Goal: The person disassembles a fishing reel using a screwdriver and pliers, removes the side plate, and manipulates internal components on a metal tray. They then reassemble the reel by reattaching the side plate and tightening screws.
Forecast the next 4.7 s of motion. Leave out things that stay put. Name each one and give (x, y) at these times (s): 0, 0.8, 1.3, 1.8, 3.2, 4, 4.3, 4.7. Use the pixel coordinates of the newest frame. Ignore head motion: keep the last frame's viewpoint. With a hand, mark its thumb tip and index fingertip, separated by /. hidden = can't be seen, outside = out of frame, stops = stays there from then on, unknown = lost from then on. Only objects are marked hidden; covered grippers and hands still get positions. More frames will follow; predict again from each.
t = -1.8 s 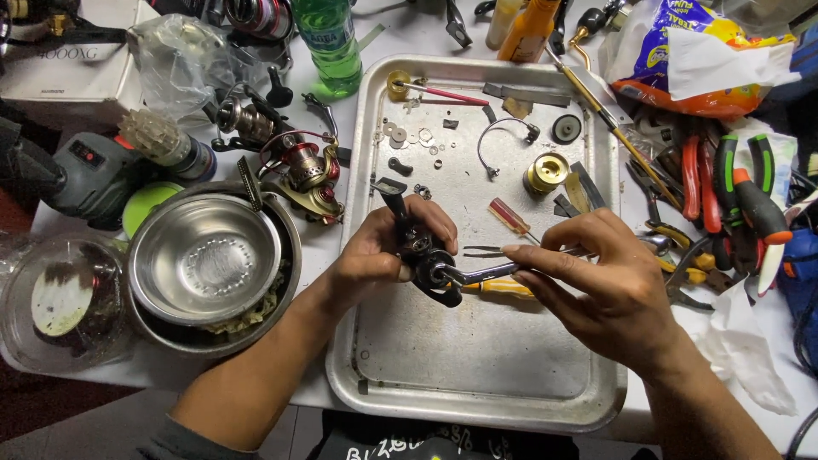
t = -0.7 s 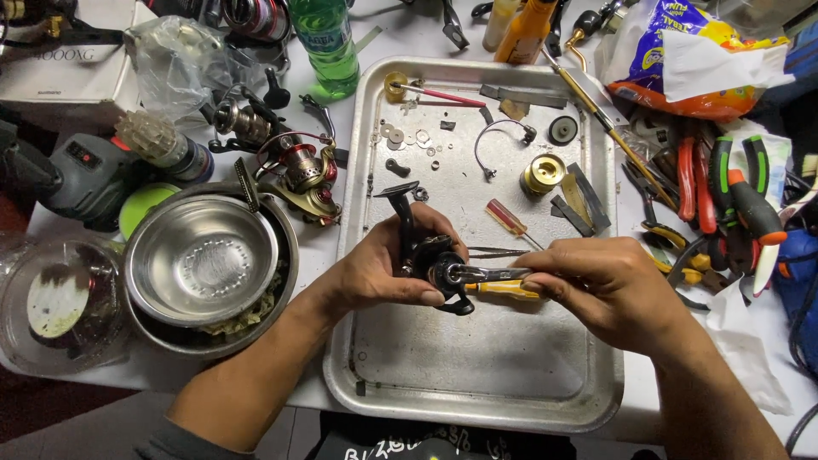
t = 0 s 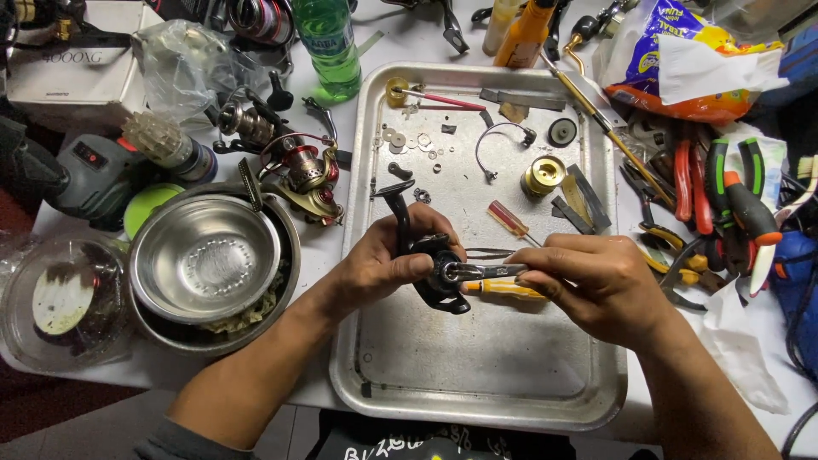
black fishing reel body: (414, 252) (420, 259) (422, 267) (423, 266) (424, 268) (419, 244) (411, 241) (401, 224)
black reel rotor: (441, 272) (457, 270) (453, 288) (452, 288) (451, 292) (457, 255) (452, 241) (436, 232)
silver ring wrench: (519, 270) (532, 255) (523, 270) (524, 281) (523, 291) (528, 274) (548, 258) (619, 240)
small metal rotor nut: (450, 271) (466, 262) (464, 285) (462, 287) (462, 292) (466, 255) (455, 245) (441, 232)
left hand: (429, 264)/(452, 240) (447, 310)/(457, 234) (437, 315)/(463, 252) (437, 314)/(462, 257) (438, 311)/(467, 260) (457, 288)/(448, 224) (458, 272)/(437, 209) (435, 256)/(431, 199)
right hand: (524, 278)/(515, 263) (536, 265)/(529, 249) (534, 269)/(513, 261) (533, 277)/(525, 281) (530, 284)/(545, 297) (529, 273)/(553, 302) (549, 259)/(567, 302) (607, 220)/(611, 228)

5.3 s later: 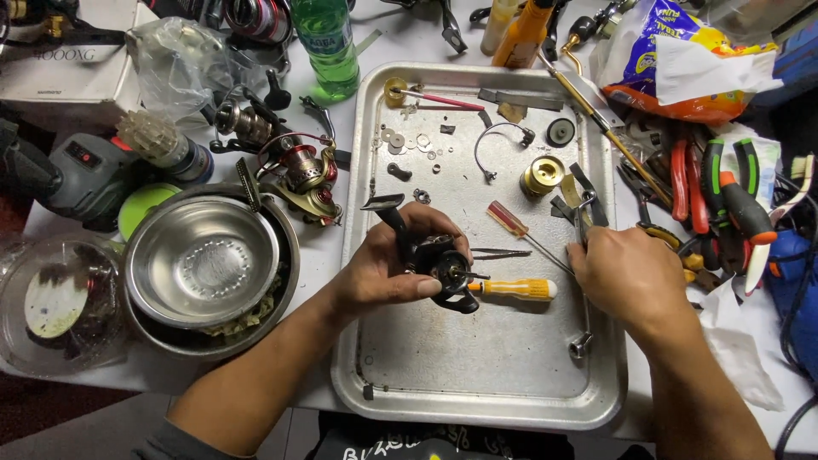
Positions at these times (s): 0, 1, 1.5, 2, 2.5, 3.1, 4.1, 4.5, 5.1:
black fishing reel body: (417, 254) (436, 258) (437, 256) (436, 259) (440, 265) (448, 272) (351, 204) (359, 207) (429, 260)
black reel rotor: (449, 271) (469, 266) (470, 264) (472, 267) (471, 268) (476, 279) (391, 193) (396, 216) (465, 282)
small metal rotor nut: (455, 272) hidden hidden hidden hidden hidden (494, 232) hidden hidden
left hand: (433, 286)/(451, 235) (472, 288)/(480, 235) (471, 288)/(478, 236) (472, 289)/(479, 237) (473, 288)/(482, 238) (470, 290)/(485, 240) (382, 209)/(359, 158) (367, 221)/(381, 171) (450, 271)/(453, 245)
right hand: (574, 246)/(599, 259) (480, 297)/(487, 277) (482, 297)/(484, 273) (481, 305)/(487, 270) (495, 277)/(496, 259) (491, 276)/(493, 269) (496, 237)/(503, 227) (449, 204)/(452, 185) (470, 320)/(476, 233)

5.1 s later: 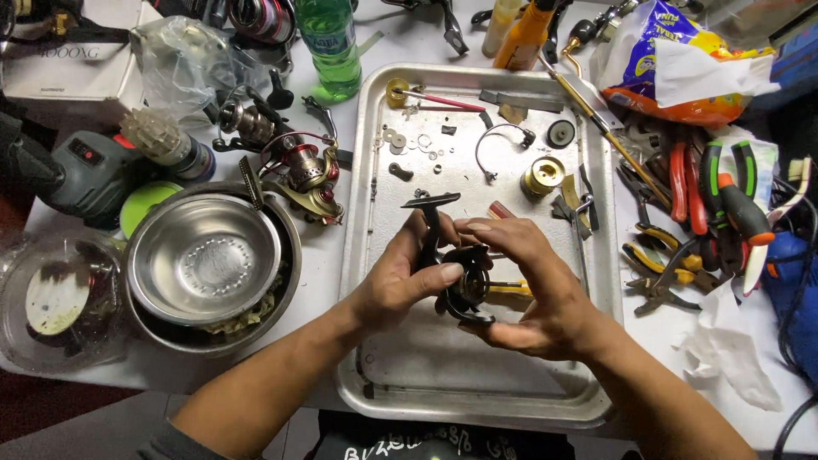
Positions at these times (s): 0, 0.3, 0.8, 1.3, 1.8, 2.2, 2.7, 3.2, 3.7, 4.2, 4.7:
black fishing reel body: (432, 259) (442, 254) (441, 254) (441, 254) (443, 260) (448, 258) (452, 259) (435, 255) (415, 249) (405, 244) (404, 245)
black reel rotor: (468, 281) (477, 272) (477, 267) (479, 268) (478, 277) (485, 277) (560, 247) (558, 238) (551, 236) (549, 231) (551, 217)
left hand: (453, 271)/(456, 245) (450, 244)/(472, 224) (452, 243)/(470, 219) (451, 245)/(471, 220) (455, 250)/(476, 212) (457, 244)/(479, 221) (451, 239)/(473, 217) (434, 232)/(449, 213) (415, 226)/(432, 214) (401, 225)/(418, 213) (399, 226)/(417, 215)
right hand: (472, 320)/(479, 233) (486, 311)/(496, 226) (492, 311)/(502, 228) (495, 313)/(505, 230) (468, 331)/(487, 220) (454, 316)/(474, 224) (543, 287)/(552, 209) (549, 275)/(548, 207) (540, 274)/(542, 203) (546, 265)/(537, 196) (553, 246)/(539, 188)

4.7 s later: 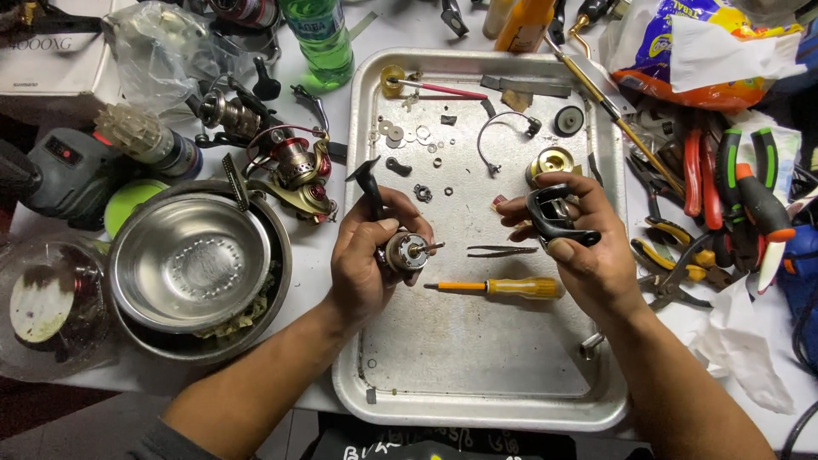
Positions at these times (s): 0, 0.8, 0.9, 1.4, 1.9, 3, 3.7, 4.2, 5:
black fishing reel body: (397, 245) (409, 256) (410, 256) (445, 282) (426, 257) (422, 267) (453, 293) (444, 290) (442, 277)
black reel rotor: (555, 215) (564, 229) (565, 229) (555, 224) (549, 222) (547, 229) (519, 279) (521, 280) (518, 264)
left hand: (391, 226)/(411, 213) (408, 234)/(428, 225) (409, 234)/(429, 226) (445, 277)/(467, 274) (429, 228)/(448, 229) (428, 241)/(451, 241) (492, 328)/(499, 259) (482, 299)/(489, 266) (476, 280)/(458, 267)
right hand: (556, 247)/(542, 182) (617, 193)/(507, 237) (616, 189)/(507, 241) (604, 190)/(501, 224) (595, 186)/(494, 236) (595, 185)/(496, 248) (549, 232)/(464, 258) (576, 242)/(480, 291) (562, 233)/(488, 293)

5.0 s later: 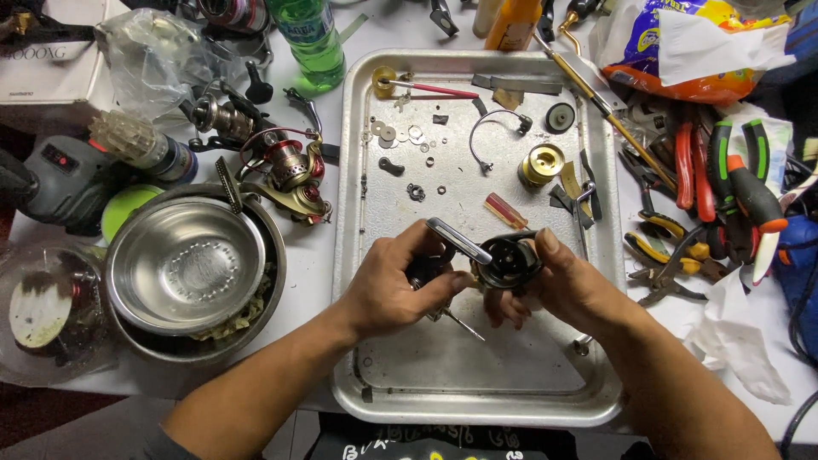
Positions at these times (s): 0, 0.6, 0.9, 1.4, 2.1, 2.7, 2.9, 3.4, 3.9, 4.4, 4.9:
black fishing reel body: (432, 275) (463, 336) (463, 339) (461, 336) stops
black reel rotor: (507, 261) (511, 230) (495, 241) (490, 251) (475, 271) (463, 245) (464, 246) (468, 253) (462, 259) (466, 253) (471, 261)
left hand: (466, 277)/(449, 265) (479, 349)/(478, 330) (479, 345)/(473, 331) (488, 342)/(468, 329) (463, 260)/(465, 221) (438, 223)/(449, 203) (438, 224)/(453, 201) (449, 246)/(466, 209) (448, 270)/(464, 209) (453, 267)/(465, 208) (452, 250)/(477, 221)
right hand: (550, 228)/(480, 290) (520, 257)/(496, 189) (488, 286)/(493, 190) (480, 286)/(491, 210) (482, 333)/(469, 233) (482, 265)/(487, 232) (492, 252)/(489, 227) (501, 243)/(487, 226) (495, 273)/(485, 259) (503, 275)/(494, 246) (505, 242)/(493, 242)

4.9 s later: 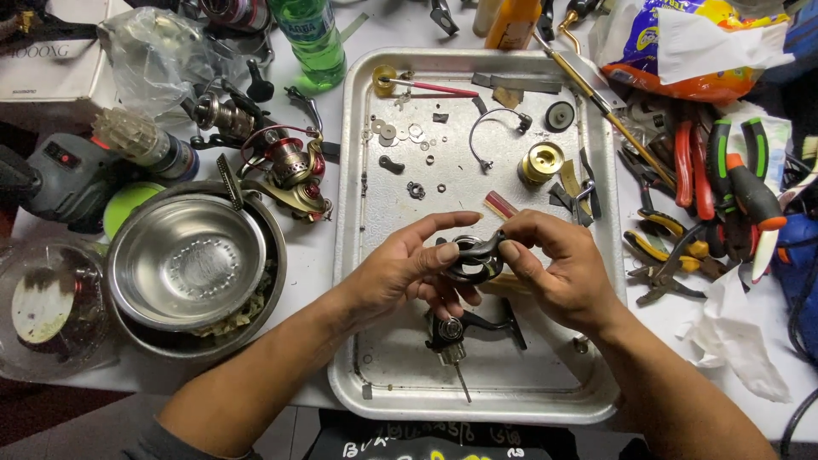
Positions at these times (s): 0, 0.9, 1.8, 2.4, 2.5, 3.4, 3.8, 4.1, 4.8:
black reel rotor: (472, 258) (476, 265) (465, 249) (432, 224) (427, 222) (415, 220) (420, 219) (420, 221) (418, 215)
yellow-orange screwdriver: (504, 280) (504, 280) (504, 280) (490, 281) (490, 281) (520, 249) (518, 245) (514, 251) (521, 246)
left hand: (453, 247)/(477, 219) (479, 297)/(480, 232) (472, 277)/(466, 229) (442, 248)/(444, 204) (439, 246)/(441, 206) (435, 238)/(431, 200) (436, 237)/(431, 196) (436, 238)/(429, 197) (434, 236)/(424, 197)
right hand: (506, 239)/(493, 239) (496, 238)/(477, 277) (488, 264)/(479, 234) (506, 296)/(510, 280) (506, 296)/(510, 284) (549, 265)/(542, 243) (538, 264)/(540, 242) (529, 271)/(512, 241) (533, 275)/(555, 205)

